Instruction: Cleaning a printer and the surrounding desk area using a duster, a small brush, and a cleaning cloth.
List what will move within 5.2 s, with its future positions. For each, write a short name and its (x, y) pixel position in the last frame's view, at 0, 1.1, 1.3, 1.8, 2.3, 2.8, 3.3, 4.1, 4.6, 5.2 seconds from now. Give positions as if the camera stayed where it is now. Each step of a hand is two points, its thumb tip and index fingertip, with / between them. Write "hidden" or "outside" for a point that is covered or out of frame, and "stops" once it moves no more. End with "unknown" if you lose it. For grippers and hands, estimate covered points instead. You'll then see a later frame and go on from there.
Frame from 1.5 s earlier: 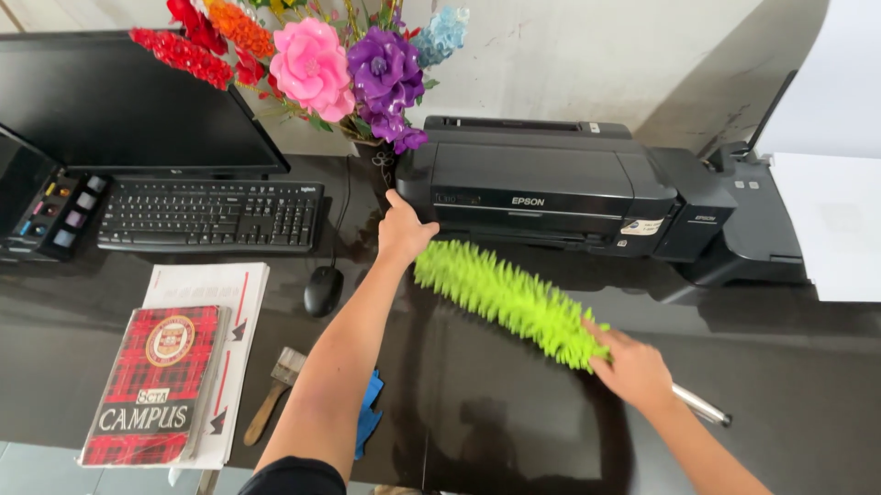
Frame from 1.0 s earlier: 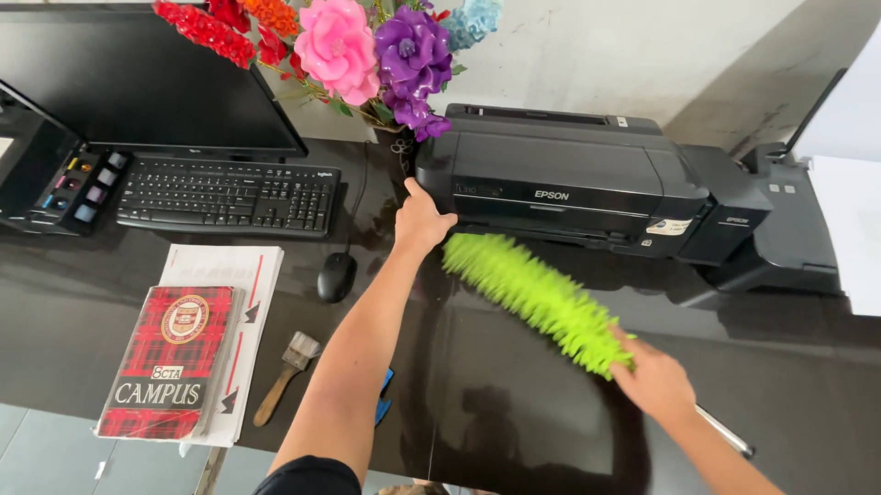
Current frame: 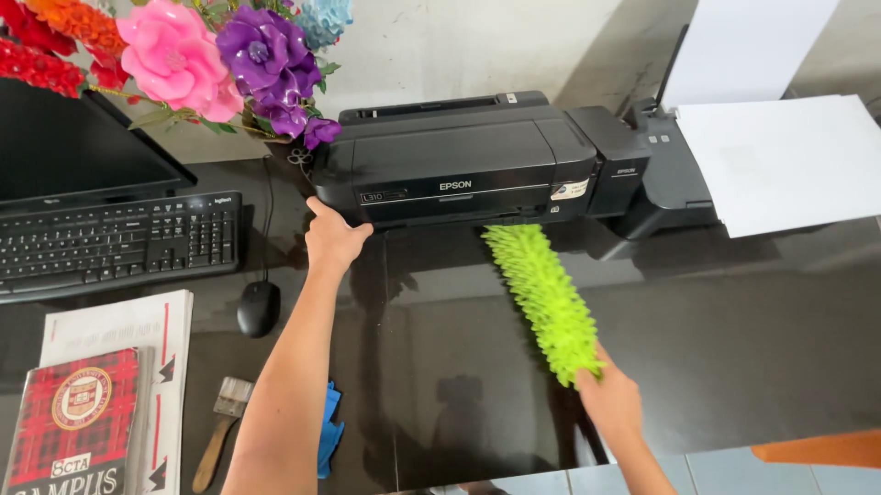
green microfiber duster: (551, 313) (545, 335) (554, 334) (405, 309) (443, 386) (535, 355) (664, 416) (654, 472) outside outside
black Epson printer: (471, 165) (470, 192) (468, 194) (479, 187) stops
left hand: (364, 229)/(323, 210) (369, 255)/(327, 241) (370, 264)/(328, 245) (274, 492)/(267, 465) outside outside outside outside outside outside
right hand: (584, 376)/(593, 342) (625, 406)/(622, 365) (633, 402)/(627, 361) (501, 317)/(474, 287) (541, 372)/(518, 345) (584, 351)/(560, 316) (710, 404)/(682, 361) (665, 434)/(632, 389) outside (629, 466)/(589, 440)

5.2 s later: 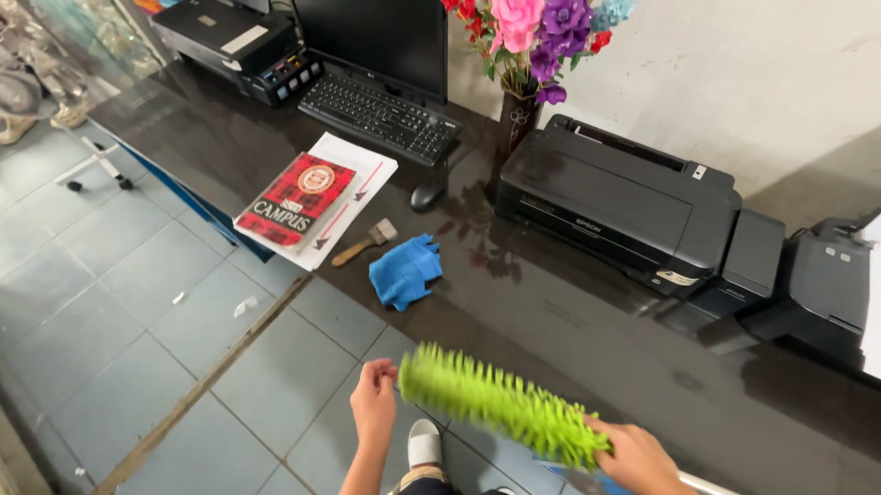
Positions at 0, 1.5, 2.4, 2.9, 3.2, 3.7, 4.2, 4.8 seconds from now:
green microfiber duster: (516, 410) (700, 368) (679, 219) stops
blue cleaning cloth: (406, 271) (411, 248) (664, 192) (699, 174) (648, 199) (562, 132) (705, 181) (563, 158)
left hand: (387, 379)/(390, 366) (405, 259)/(400, 244) (511, 167)/(513, 151) (509, 149)/(506, 165) (509, 149)/(506, 164) (506, 148)/(504, 163) (507, 148)/(506, 163) (508, 143)/(510, 149)
right hand: (606, 458)/(586, 423) (681, 422)/(705, 398) (650, 172)/(680, 167) (672, 156)/(693, 149) (618, 187)/(634, 165) (538, 120)/(543, 109) (674, 172)/(690, 157) (540, 146)/(547, 129)

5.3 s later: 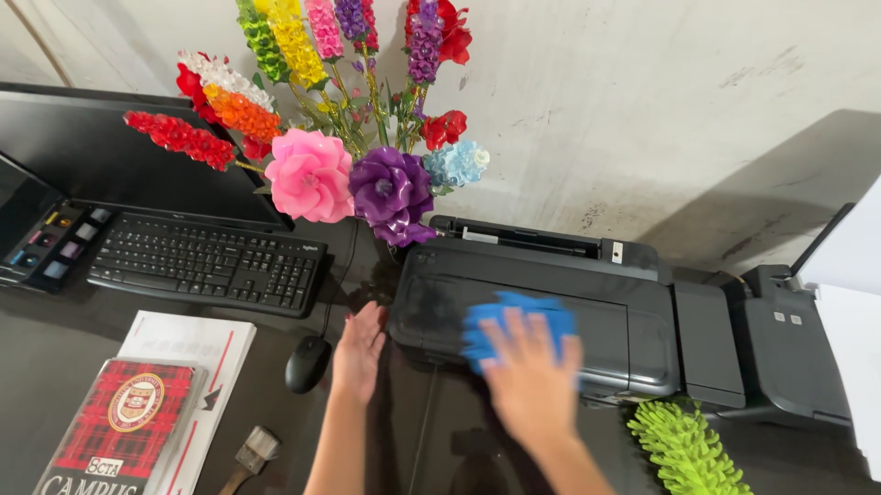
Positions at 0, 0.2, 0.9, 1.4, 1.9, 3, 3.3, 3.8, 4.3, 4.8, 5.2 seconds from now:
blue cleaning cloth: (519, 330) (626, 328) (495, 323) (491, 322) (433, 284) (668, 355) (668, 338) (704, 320) (701, 294) (714, 399) (630, 451)
left hand: (347, 317)/(375, 305) (347, 337)/(366, 324) (403, 320)/(388, 307) (402, 320)/(388, 309) (392, 314)/(389, 309) (456, 286)/(438, 262) (456, 285)/(439, 264) (456, 285)/(437, 263) (456, 286)/(437, 263) stops
right hand: (490, 361)/(491, 319) (587, 335)/(601, 307) (476, 355)/(458, 331) (466, 346)/(454, 325) (401, 316)/(392, 290) (625, 369)/(625, 332) (628, 347)/(630, 313) (659, 320)/(671, 288) (665, 301)/(674, 267) (680, 426)/(680, 388) (620, 489)/(605, 449)

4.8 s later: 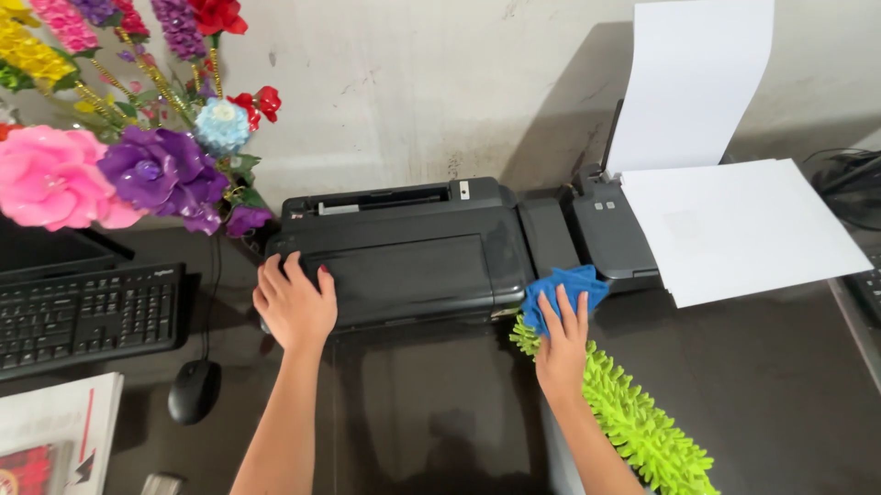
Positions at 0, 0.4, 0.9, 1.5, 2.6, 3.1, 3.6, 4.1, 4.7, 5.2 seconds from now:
blue cleaning cloth: (564, 296) (518, 364) (570, 334) (494, 360) (358, 360) (351, 372) (261, 328) (360, 348) (526, 353) (534, 375)
left hand: (322, 269)/(295, 252) (324, 272)/(297, 258) (328, 271)/(302, 255) (299, 378)/(280, 369) (273, 436)/(255, 416) (274, 437)/(262, 416) (275, 445)/(262, 424) (281, 442)/(262, 421) (351, 366)/(355, 361) (385, 336)/(390, 341)
right hand: (547, 328)/(537, 295) (518, 399)/(497, 370) (527, 351)/(550, 315) (492, 388)/(491, 357) (332, 377)/(329, 341) (339, 407)/(323, 396) (253, 370)/(236, 353) (380, 372)/(364, 355) (522, 374)/(521, 346) (524, 402)/(528, 372)

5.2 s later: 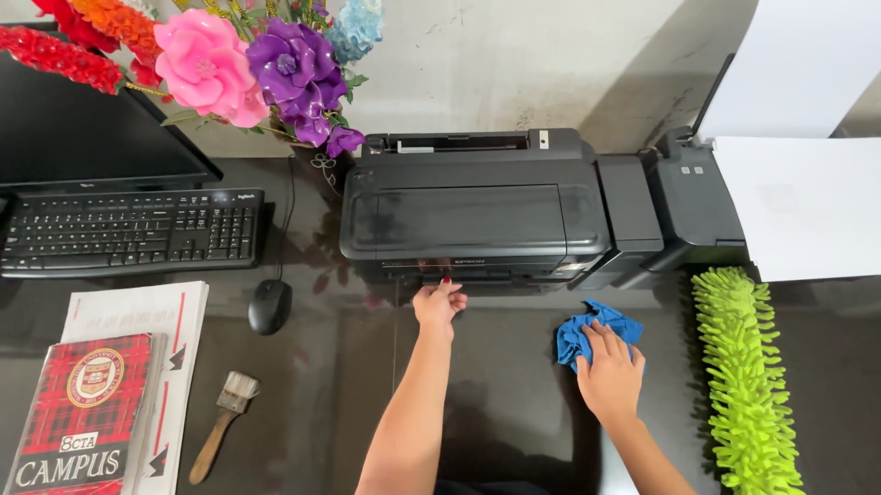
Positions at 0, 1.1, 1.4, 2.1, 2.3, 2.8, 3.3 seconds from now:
blue cleaning cloth: (595, 331) (433, 304) (481, 299) (502, 294) (461, 330) (434, 292) (450, 288)
black printer output tray: (465, 281) (470, 315) (448, 302) (450, 302) (447, 297) (455, 303) (448, 313)
left hand: (445, 280)/(449, 286) (438, 338)/(442, 329) (443, 321)/(442, 324) (433, 327)/(412, 315) (418, 314)/(415, 307) (417, 324)/(417, 316) (422, 319)/(417, 317)
right hand: (581, 356)/(588, 327) (426, 317)/(416, 293) (464, 310)/(481, 278) (517, 286)/(511, 286) (460, 323)/(467, 334) (416, 321)/(436, 275) (454, 309)/(457, 286)

